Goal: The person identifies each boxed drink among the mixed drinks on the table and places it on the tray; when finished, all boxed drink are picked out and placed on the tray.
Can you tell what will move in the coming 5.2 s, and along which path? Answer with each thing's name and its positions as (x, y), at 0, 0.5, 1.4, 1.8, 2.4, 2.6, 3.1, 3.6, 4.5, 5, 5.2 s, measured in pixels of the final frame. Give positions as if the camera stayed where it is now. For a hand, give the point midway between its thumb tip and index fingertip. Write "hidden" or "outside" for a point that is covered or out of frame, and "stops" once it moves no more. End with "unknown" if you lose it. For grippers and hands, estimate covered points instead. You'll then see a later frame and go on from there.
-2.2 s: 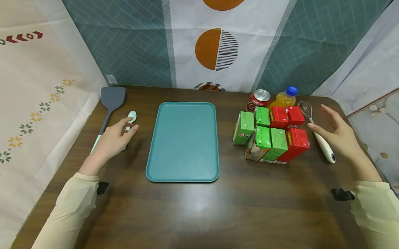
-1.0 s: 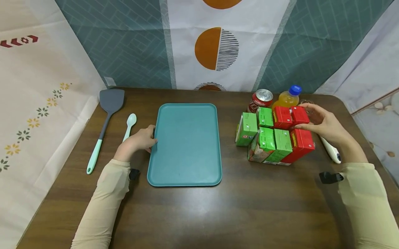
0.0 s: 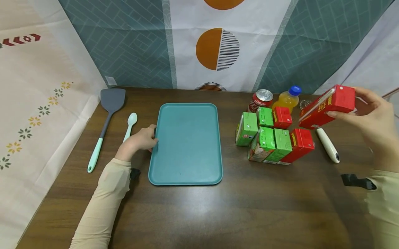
red drink carton: (327, 107) (337, 83) (202, 103) (178, 110) (168, 106) stops
right hand: (337, 100) (348, 74) (203, 93) (177, 101) (166, 95) (166, 96) (178, 100) (222, 120) (297, 138) (297, 146) (303, 144)

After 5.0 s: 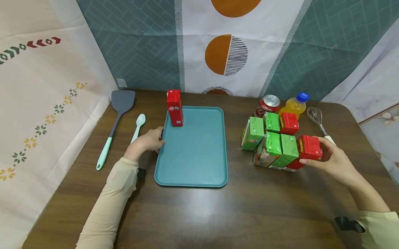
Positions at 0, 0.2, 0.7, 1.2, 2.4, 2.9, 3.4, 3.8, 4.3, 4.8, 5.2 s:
red drink carton: (307, 151) (310, 149) (334, 141) (316, 117) (205, 110) (193, 108) stops
right hand: (304, 151) (310, 150) (339, 136) (324, 117) (202, 102) (191, 99) (190, 99) (199, 95) (241, 119) (287, 144) (288, 148)

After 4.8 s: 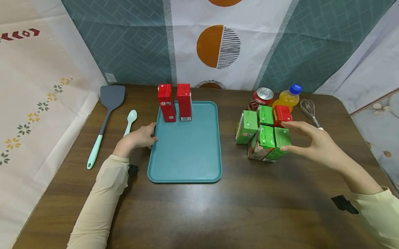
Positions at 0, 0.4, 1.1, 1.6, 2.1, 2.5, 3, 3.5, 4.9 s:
green carton with yellow flower: (280, 144) (280, 144) (280, 144) (280, 147) (291, 148) (292, 138) (238, 126) (213, 116) (205, 105)
right hand: (280, 138) (281, 142) (279, 144) (281, 144) (297, 144) (304, 136) (245, 118) (212, 109) (205, 97)

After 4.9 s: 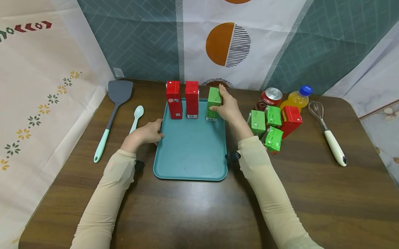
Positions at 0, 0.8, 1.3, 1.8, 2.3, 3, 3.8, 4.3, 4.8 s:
green-topped juice carton with pink print: (272, 140) (272, 140) (272, 140) (269, 144) (270, 145) (240, 136) (184, 126) (175, 124) (176, 123)
right hand: (213, 95) (233, 120) (270, 135) (269, 140) (269, 141) (238, 132) (181, 121) (172, 119) (183, 120)

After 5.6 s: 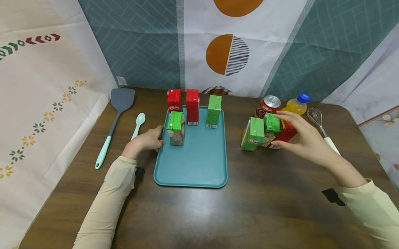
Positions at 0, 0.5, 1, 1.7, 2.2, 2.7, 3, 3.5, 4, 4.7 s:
right hand: (273, 132) (290, 127) (287, 129) (302, 145) (247, 137) (203, 128) (194, 123) (191, 121) (203, 125) (261, 122)

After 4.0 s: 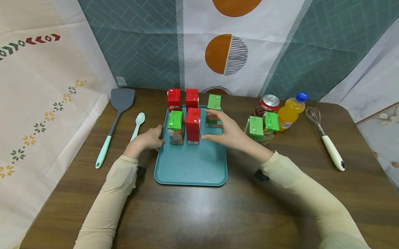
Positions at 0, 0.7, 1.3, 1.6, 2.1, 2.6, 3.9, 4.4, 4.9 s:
green-topped juice carton with yellow print: (270, 128) (270, 128) (270, 127) (270, 128) (280, 123) (287, 116) (213, 130) stops
right hand: (203, 124) (260, 121) (270, 122) (270, 124) (283, 120) (291, 112) (213, 124) (212, 124) (223, 127)

